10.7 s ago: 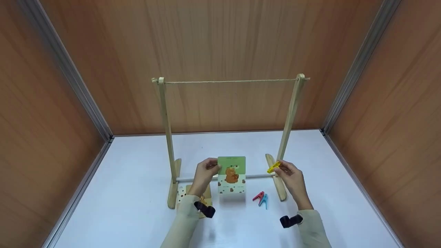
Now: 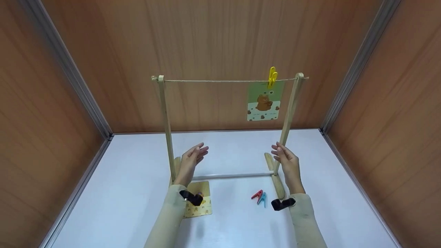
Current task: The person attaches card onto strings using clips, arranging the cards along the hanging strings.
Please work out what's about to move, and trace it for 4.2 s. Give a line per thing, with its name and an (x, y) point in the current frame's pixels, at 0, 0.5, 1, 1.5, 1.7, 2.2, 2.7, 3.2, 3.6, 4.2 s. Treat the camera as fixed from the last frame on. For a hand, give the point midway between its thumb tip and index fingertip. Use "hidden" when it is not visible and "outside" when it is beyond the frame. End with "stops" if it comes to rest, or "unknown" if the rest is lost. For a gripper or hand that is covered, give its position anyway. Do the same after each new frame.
left hand: (198, 146) (192, 162) (186, 172) (184, 178) (184, 179) (186, 182) (188, 187) (189, 188) stops
right hand: (274, 146) (270, 163) (266, 179) (265, 193) (263, 197) (260, 199) stops

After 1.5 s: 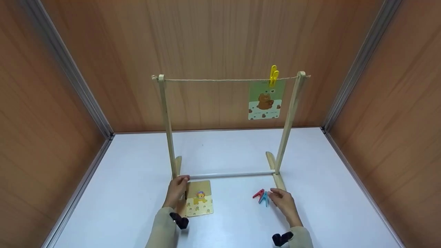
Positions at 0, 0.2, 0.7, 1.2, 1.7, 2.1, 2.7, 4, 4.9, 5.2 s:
left hand: (185, 177) (185, 179) (187, 181) (189, 186) stops
right hand: (266, 192) (265, 196) (261, 198) (259, 199) (258, 198) (260, 199) (260, 200) (262, 201) stops

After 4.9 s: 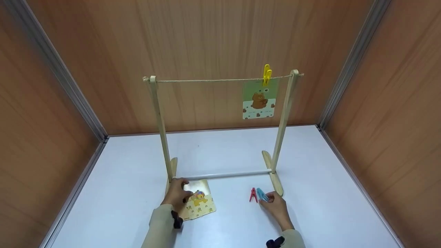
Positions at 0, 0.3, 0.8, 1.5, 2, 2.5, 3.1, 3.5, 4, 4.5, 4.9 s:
yellow cartoon card: (198, 199) (198, 199) (199, 199) (199, 199) (200, 198) (199, 198) (200, 198) (202, 193) (205, 186) (207, 179) (208, 173)
blue clothespin: (263, 195) (263, 194) (262, 194) (263, 193) (264, 194) (266, 194) (265, 192) (265, 189) (263, 184) (261, 179) (260, 174)
left hand: (188, 189) (187, 189) (187, 188) (186, 186) (186, 187) (183, 189) (186, 185) (187, 181) (190, 174) (193, 168) (193, 162)
right hand: (261, 199) (261, 198) (261, 196) (263, 194) (264, 192) (266, 192) (265, 189) (266, 186) (263, 181) (261, 175) (260, 170)

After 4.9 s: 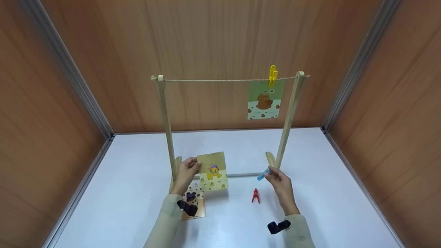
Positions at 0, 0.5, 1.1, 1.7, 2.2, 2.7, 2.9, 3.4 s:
yellow cartoon card: (212, 172) (215, 164) (218, 155) (221, 146) (223, 141) (226, 135) (227, 133) (230, 123)
blue clothespin: (263, 175) (260, 167) (257, 160) (256, 148) (254, 140) (255, 128) (255, 124) (253, 114)
left hand: (198, 161) (200, 153) (204, 144) (207, 136) (208, 131) (211, 125) (212, 122) (214, 113)
right hand: (263, 170) (260, 163) (256, 155) (256, 143) (255, 135) (255, 124) (256, 120) (254, 109)

